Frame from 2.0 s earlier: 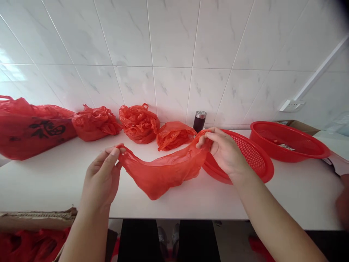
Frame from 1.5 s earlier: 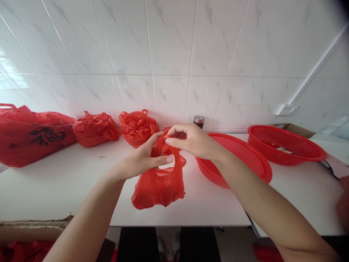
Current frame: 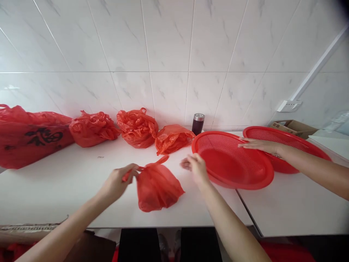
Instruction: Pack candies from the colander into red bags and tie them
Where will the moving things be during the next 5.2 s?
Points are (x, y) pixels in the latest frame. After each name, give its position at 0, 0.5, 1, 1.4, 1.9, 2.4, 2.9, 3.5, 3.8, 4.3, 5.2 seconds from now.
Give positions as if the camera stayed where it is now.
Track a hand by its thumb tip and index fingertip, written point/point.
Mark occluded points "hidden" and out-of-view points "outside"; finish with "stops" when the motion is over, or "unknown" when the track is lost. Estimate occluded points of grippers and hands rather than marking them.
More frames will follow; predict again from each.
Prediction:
red plastic bag: (159, 188) (149, 195) (162, 180) (161, 187) (168, 178) (169, 178) (168, 179) (167, 180) (169, 179) (170, 179) (172, 178)
left hand: (134, 169)/(139, 174) (143, 177)/(143, 184) (147, 187)/(144, 196) (152, 167)/(155, 173) (157, 164)/(158, 169) (160, 165)/(158, 169) (159, 165)/(158, 168) (159, 162)/(160, 166) (161, 160)/(161, 168) (167, 161)/(169, 164) (160, 167)/(164, 175)
right hand: (185, 154)/(189, 161) (154, 166)/(156, 172) (175, 148)/(174, 155) (170, 164)/(167, 161) (182, 162)/(180, 162) (178, 160)/(180, 163) (177, 169)/(176, 166) (177, 168)/(177, 165) (178, 166)/(179, 163) (174, 164)/(178, 161) (191, 155)/(189, 157)

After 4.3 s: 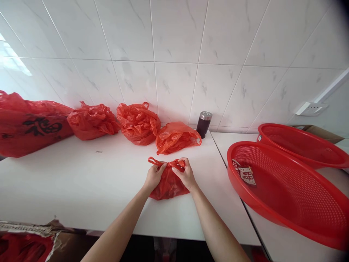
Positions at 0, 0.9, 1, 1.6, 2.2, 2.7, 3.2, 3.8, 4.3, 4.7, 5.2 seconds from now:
red plastic bag: (169, 183) (172, 181) (172, 181) (175, 181) (68, 172) (55, 180) (61, 176) (68, 171) (54, 192) (57, 188) (60, 183)
left hand: (167, 163)/(169, 166) (159, 168)/(162, 178) (155, 167)/(161, 171) (175, 167)/(176, 168) (80, 156)/(73, 155) (46, 173)/(34, 170) unknown
right hand: (175, 167)/(179, 164) (194, 157)/(191, 159) (194, 157)/(192, 159) (198, 155)/(194, 156) (189, 160)/(190, 160) (186, 161)/(188, 161) (186, 162)/(187, 162) (184, 161)/(185, 163) (184, 162)/(184, 163) (183, 162)/(183, 163) (180, 162)/(178, 162)

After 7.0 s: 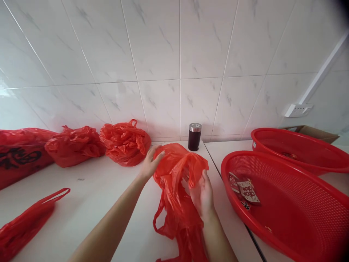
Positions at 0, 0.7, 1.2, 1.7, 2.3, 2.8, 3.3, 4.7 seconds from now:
crumpled red plastic bag: (179, 162) (163, 132) (174, 157) stops
red plastic bag: (177, 200) (172, 193) (188, 187) (194, 180) (174, 197) (146, 224) (150, 202) (168, 244)
red plastic bag: (188, 244) (188, 244) (165, 244) (164, 142) (179, 186) stops
left hand: (164, 158)/(163, 148) (163, 146)/(160, 133) (174, 218)/(179, 198) (157, 147)/(156, 140) (136, 173)/(142, 177) (121, 185)/(129, 165) (105, 205)/(113, 195) (133, 246)/(137, 212)
right hand: (202, 169)/(189, 162) (178, 180)/(178, 171) (201, 172)/(199, 173) (205, 172)/(202, 171) (181, 177)/(181, 174) (148, 218)/(142, 211) (193, 205)/(181, 190) (195, 260)/(177, 217)

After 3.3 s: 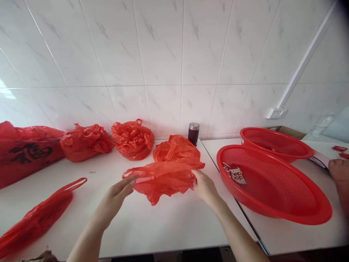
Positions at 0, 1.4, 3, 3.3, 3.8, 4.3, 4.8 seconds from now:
red plastic bag: (165, 180) (179, 210) (181, 207) (184, 208) (197, 229) (190, 226) (185, 214)
bunch of red and white candy packets: (236, 174) (236, 174) (236, 174) (236, 174) (235, 173) (240, 171) (242, 179)
left hand: (133, 179)/(136, 175) (154, 211)/(153, 190) (161, 201)/(161, 184) (161, 208)/(161, 204) (166, 210)/(164, 198) (163, 205)/(159, 194) (160, 199)/(153, 190)
right hand: (196, 182)/(187, 172) (199, 220)/(184, 193) (205, 218)/(192, 191) (213, 220)/(192, 195) (229, 164)/(228, 157) (265, 163)/(263, 160) (306, 153)/(297, 156)

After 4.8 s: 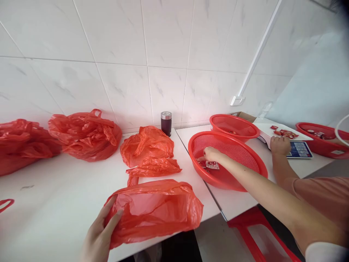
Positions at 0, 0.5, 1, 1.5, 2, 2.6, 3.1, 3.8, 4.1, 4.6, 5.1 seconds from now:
red plastic bag: (154, 211) (156, 207) (158, 204) (158, 204) (159, 198) (161, 201) (149, 211) (124, 211) (117, 201) (113, 198) (102, 212)
bunch of red and white candy packets: (210, 163) (202, 155) (164, 198) (165, 197) (164, 197) (164, 197) (164, 197) hidden hidden hidden hidden
red candy packet with black lettering: hidden hidden hidden hidden hidden (196, 147) (137, 217) hidden hidden hidden hidden
right hand: (255, 134)/(249, 138) (195, 149)/(200, 150) (164, 186)/(162, 185) (162, 183)/(161, 177) (182, 154)/(182, 156) (196, 146)/(199, 148) (163, 194)/(163, 189) (176, 205)/(171, 195) (176, 168)/(176, 172) (176, 147)/(160, 148) (167, 152)/(156, 163)

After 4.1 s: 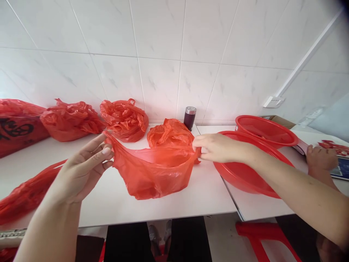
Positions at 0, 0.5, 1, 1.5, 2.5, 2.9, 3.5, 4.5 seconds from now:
red plastic bag: (155, 170) (154, 167) (151, 173) (151, 203) (167, 180) (166, 180) (164, 189) (165, 183)
left hand: (113, 148)/(113, 135) (111, 142)/(113, 128) (122, 142)/(117, 121) (174, 169)/(176, 169) (154, 159)/(165, 153) (151, 169)/(156, 168) (149, 174)/(153, 180) (153, 169)/(155, 171)
right hand: (202, 157)/(202, 160) (206, 136)/(192, 135) (203, 137)/(193, 145) (159, 144)/(141, 145) (168, 149)/(161, 150) (180, 151)/(186, 159) (169, 174)/(173, 170) (170, 168)/(175, 167)

